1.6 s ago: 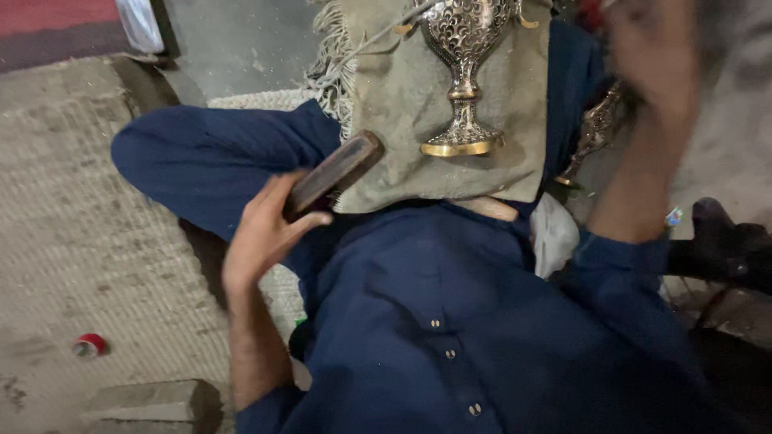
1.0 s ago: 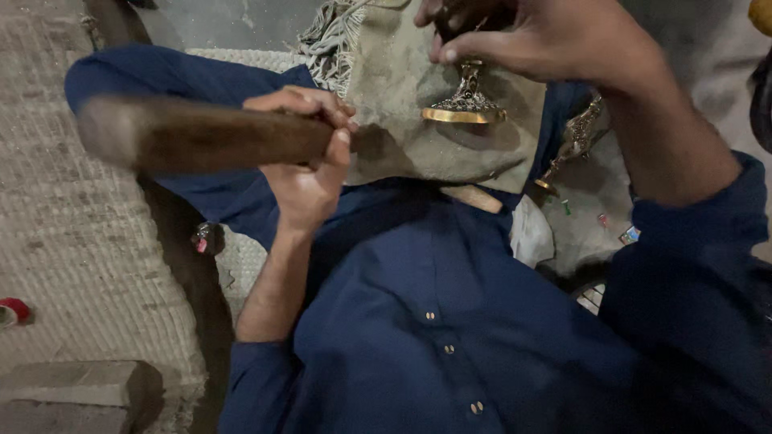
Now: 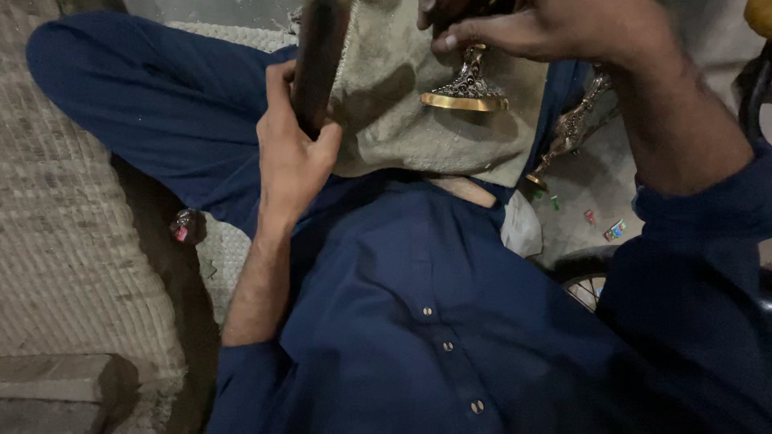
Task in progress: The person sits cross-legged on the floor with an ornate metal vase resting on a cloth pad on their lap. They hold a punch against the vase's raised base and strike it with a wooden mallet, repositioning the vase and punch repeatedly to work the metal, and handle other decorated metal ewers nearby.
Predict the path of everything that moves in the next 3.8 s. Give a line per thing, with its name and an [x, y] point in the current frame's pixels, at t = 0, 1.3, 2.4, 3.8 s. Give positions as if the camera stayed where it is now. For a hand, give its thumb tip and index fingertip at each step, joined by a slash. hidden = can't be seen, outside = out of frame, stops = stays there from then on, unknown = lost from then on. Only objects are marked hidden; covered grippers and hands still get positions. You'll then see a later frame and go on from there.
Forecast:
dark wooden mallet: [318, 60] [307, 43] [334, 102] outside
small punch with red band: hidden hidden outside [522, 58]
left hand: [328, 118]/[303, 66] [319, 84]/[289, 6] [315, 134]/[326, 64] [259, 69]/[240, 4]
right hand: [457, 39]/[446, 16] [458, 42]/[450, 16] outside [495, 42]/[510, 29]

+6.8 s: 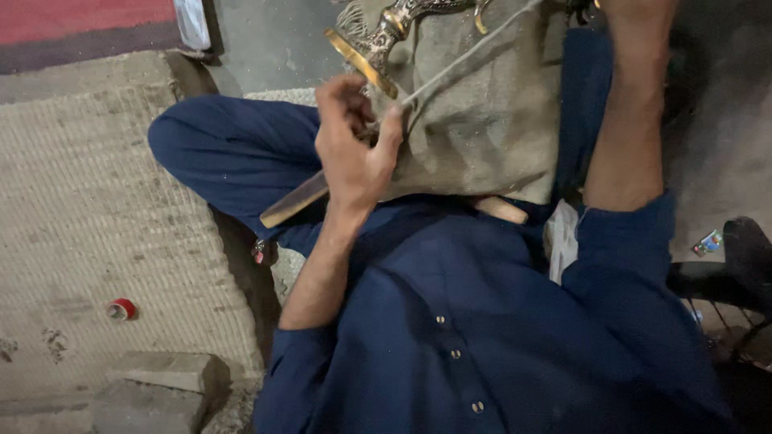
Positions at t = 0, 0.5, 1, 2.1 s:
ornate metal ewer with flat body: hidden [475, 1] [500, 37] [496, 35]
grey rope: hidden [465, 80] outside [471, 13]
left hand: [390, 114]/[357, 83] outside outside outside

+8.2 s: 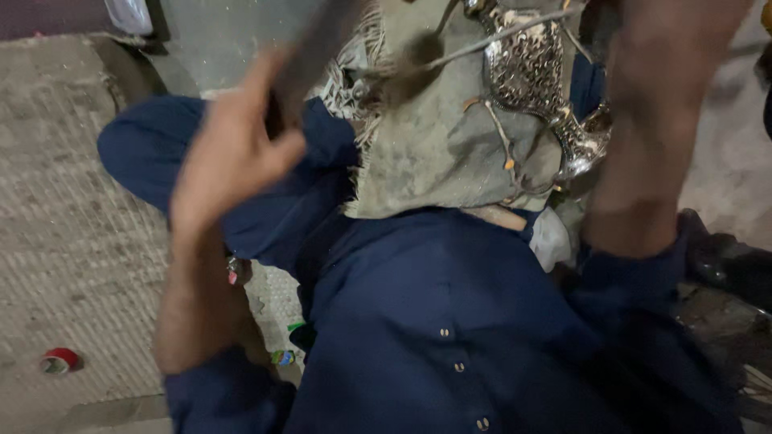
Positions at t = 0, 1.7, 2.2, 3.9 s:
ornate metal ewer with flat body: [526, 66] [495, 77] [494, 69] outside
dark wooden mallet: [308, 60] [382, 175] stops
grey rope: [495, 39] [468, 44] [536, 86] [546, 182]
left hand: [296, 135]/[291, 62] outside outside [527, 36]/[538, 9]
right hand: outside [568, 44]/[577, 47] [657, 93]/[669, 108] [698, 108]/[739, 99]

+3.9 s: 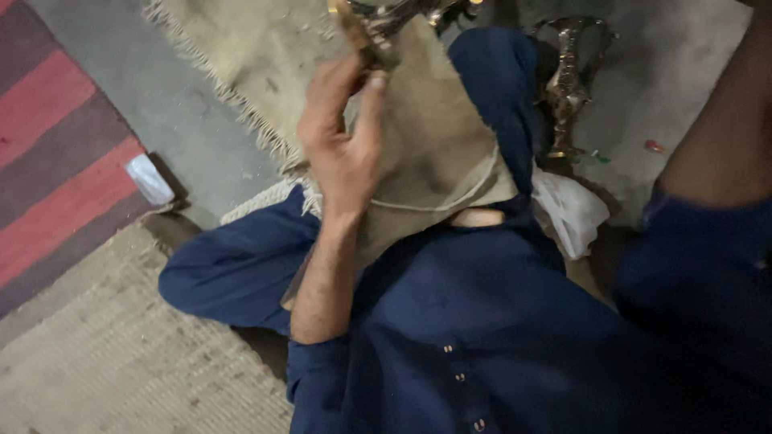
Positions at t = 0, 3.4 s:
left hand: [375, 85]/[368, 63] [451, 387]/[472, 394]
right hand: [635, 22]/outside [608, 80]/[631, 54]

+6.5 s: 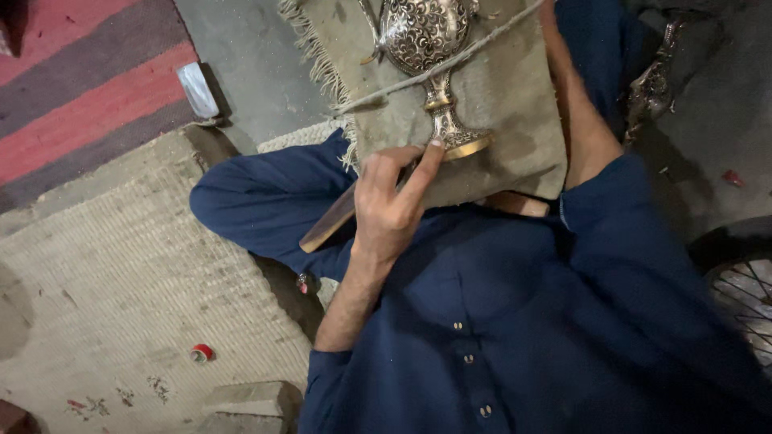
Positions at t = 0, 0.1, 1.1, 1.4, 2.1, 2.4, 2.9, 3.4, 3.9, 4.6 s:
dark wooden mallet: [332, 221] [332, 221] [332, 221] [332, 221] [332, 221] [332, 221] [332, 221] [329, 164] [340, 131] [348, 117]
small punch with red band: hidden hidden hidden hidden hidden hidden [464, 81] [413, 88] [415, 95] hidden
grey rope: [439, 69] [439, 69] [445, 67] [446, 64] [448, 66] [399, 89] [399, 89] [399, 89] [399, 89] hidden
left hand: [424, 176]/[440, 145] [421, 177]/[438, 145] [421, 178]/[443, 142] [421, 177]/[443, 142] [424, 166]/[422, 134] [421, 104]/[385, 47] [335, 155]/[309, 123] [346, 205]/[325, 188] [353, 181]/[321, 136] [337, 164]/[307, 119]
right hand: [486, 28]/[484, 18] [484, 27]/[481, 17] [502, 37]/[494, 27] [499, 41]/[491, 32] [504, 35]/[491, 25] outside [469, 67]/[461, 45] [419, 99]/[402, 71] [425, 98]/[406, 69] [435, 98]/[419, 78]

